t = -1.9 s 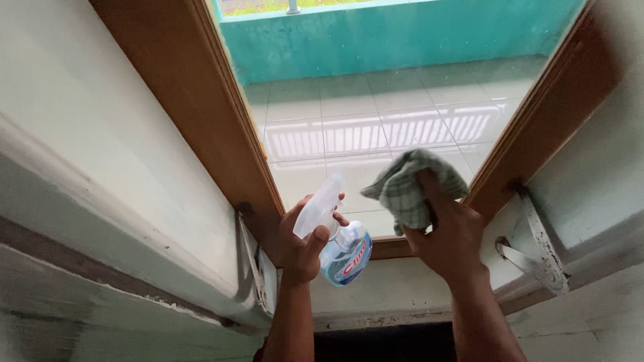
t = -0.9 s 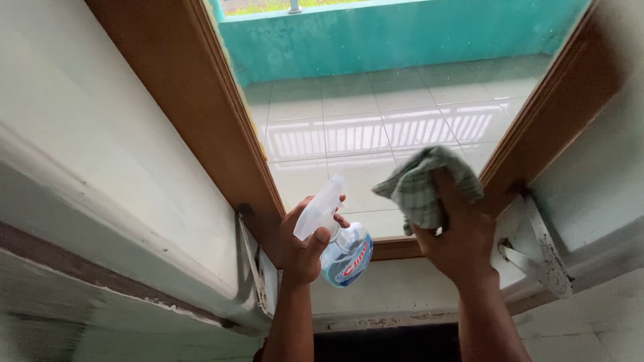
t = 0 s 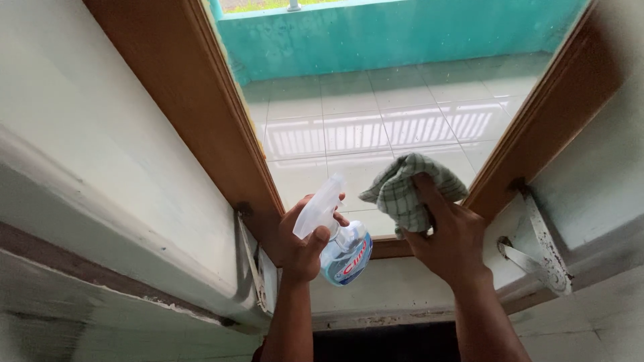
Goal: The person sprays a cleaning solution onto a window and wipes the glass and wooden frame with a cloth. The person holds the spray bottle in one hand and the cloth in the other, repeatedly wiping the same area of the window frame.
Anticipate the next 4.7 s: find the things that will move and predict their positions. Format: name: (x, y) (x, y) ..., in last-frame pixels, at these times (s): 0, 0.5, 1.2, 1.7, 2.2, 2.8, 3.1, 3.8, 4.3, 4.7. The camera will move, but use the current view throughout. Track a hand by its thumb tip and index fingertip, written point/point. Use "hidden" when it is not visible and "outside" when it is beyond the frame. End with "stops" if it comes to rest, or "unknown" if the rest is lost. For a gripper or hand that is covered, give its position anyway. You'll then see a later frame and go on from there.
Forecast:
green checkered cloth: (413, 191) (405, 194) (409, 195) (420, 190) (434, 184) (435, 182) (411, 192) (412, 192) (409, 194) (433, 183)
right hand: (403, 218)/(416, 173) (395, 222)/(406, 177) (403, 222)/(408, 181) (411, 216)/(422, 174) (417, 212)/(439, 165) (420, 212)/(443, 165) (401, 218)/(412, 175) (405, 218)/(413, 176) (402, 219)/(407, 179) (418, 213)/(439, 167)

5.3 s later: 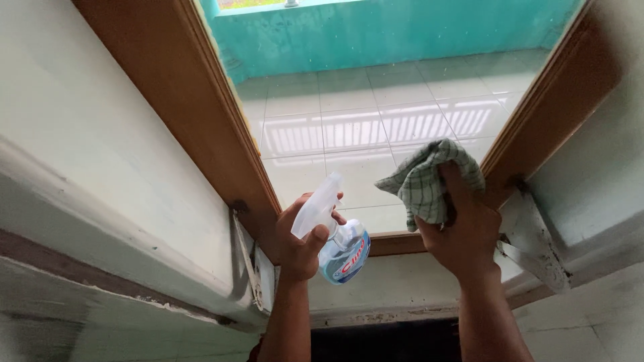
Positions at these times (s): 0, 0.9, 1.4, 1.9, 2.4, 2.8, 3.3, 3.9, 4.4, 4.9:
green checkered cloth: (434, 180) (413, 191) (431, 180) (418, 187) (408, 190) (427, 183) (420, 185) (413, 190) (402, 196) (417, 189)
right hand: (423, 208)/(439, 166) (405, 213)/(410, 177) (420, 210)/(439, 166) (404, 214)/(416, 170) (400, 214)/(410, 176) (413, 211)/(434, 164) (409, 210)/(422, 169) (409, 211)/(412, 174) (399, 220)/(399, 184) (408, 214)/(413, 175)

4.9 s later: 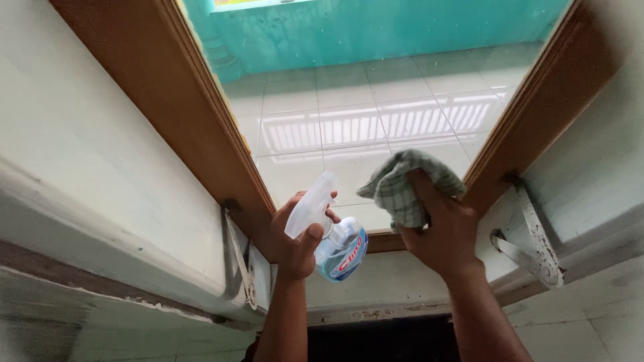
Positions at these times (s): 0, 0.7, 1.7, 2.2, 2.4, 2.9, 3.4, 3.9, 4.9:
green checkered cloth: (412, 186) (398, 191) (414, 182) (410, 184) (416, 183) (415, 183) (406, 186) (402, 190) (419, 181)
right hand: (403, 212)/(408, 172) (396, 216)/(395, 178) (406, 214)/(417, 169) (403, 213)/(410, 171) (407, 216)/(418, 169) (407, 209)/(418, 167) (401, 211)/(407, 171) (398, 213)/(399, 177) (412, 211)/(420, 167)

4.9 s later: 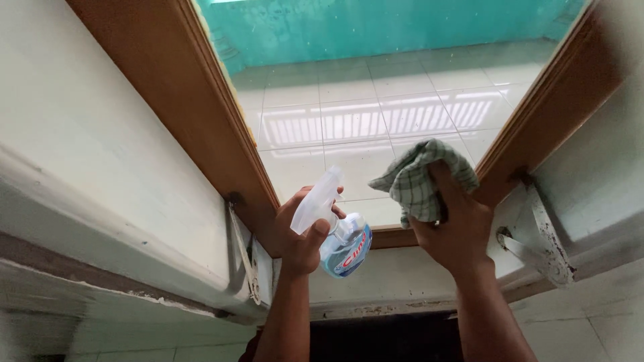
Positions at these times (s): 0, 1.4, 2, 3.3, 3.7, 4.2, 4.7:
green checkered cloth: (426, 179) (426, 178) (417, 182) (407, 186) (421, 181) (423, 179) (408, 184)
right hand: (417, 209)/(427, 165) (416, 208)/(426, 167) (405, 206)/(417, 166) (400, 210)/(406, 173) (411, 215)/(422, 170) (413, 208)/(427, 164) (400, 207)/(410, 166)

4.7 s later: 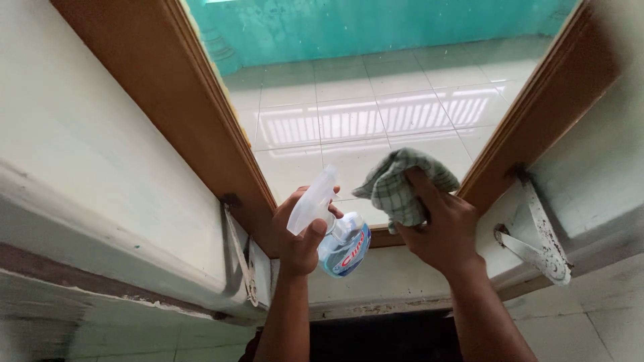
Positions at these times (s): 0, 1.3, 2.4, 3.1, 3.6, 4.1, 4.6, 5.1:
green checkered cloth: (406, 185) (402, 188) (419, 181) (418, 181) (420, 181) (403, 188) (405, 187) (424, 180)
right hand: (398, 208)/(407, 167) (392, 214)/(403, 174) (408, 213)/(421, 164) (409, 211)/(420, 167) (411, 209)/(423, 168) (397, 211)/(404, 178) (396, 212)/(406, 171) (411, 209)/(425, 164)

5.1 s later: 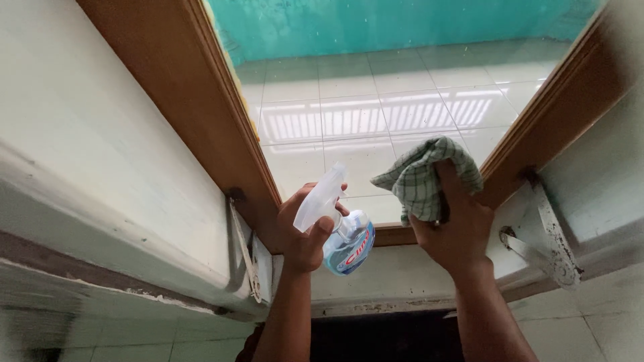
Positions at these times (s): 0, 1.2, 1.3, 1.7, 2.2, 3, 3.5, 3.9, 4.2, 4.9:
green checkered cloth: (430, 177) (425, 179) (425, 178) (410, 185) (410, 185) (412, 186) (415, 184) (420, 180) (405, 187) (404, 188)
right hand: (415, 207)/(432, 161) (414, 209)/(424, 163) (413, 206)/(428, 162) (404, 210)/(412, 171) (403, 208)/(411, 170) (403, 215)/(414, 168) (407, 204)/(416, 168) (411, 207)/(424, 168) (398, 210)/(405, 175) (394, 214)/(404, 173)

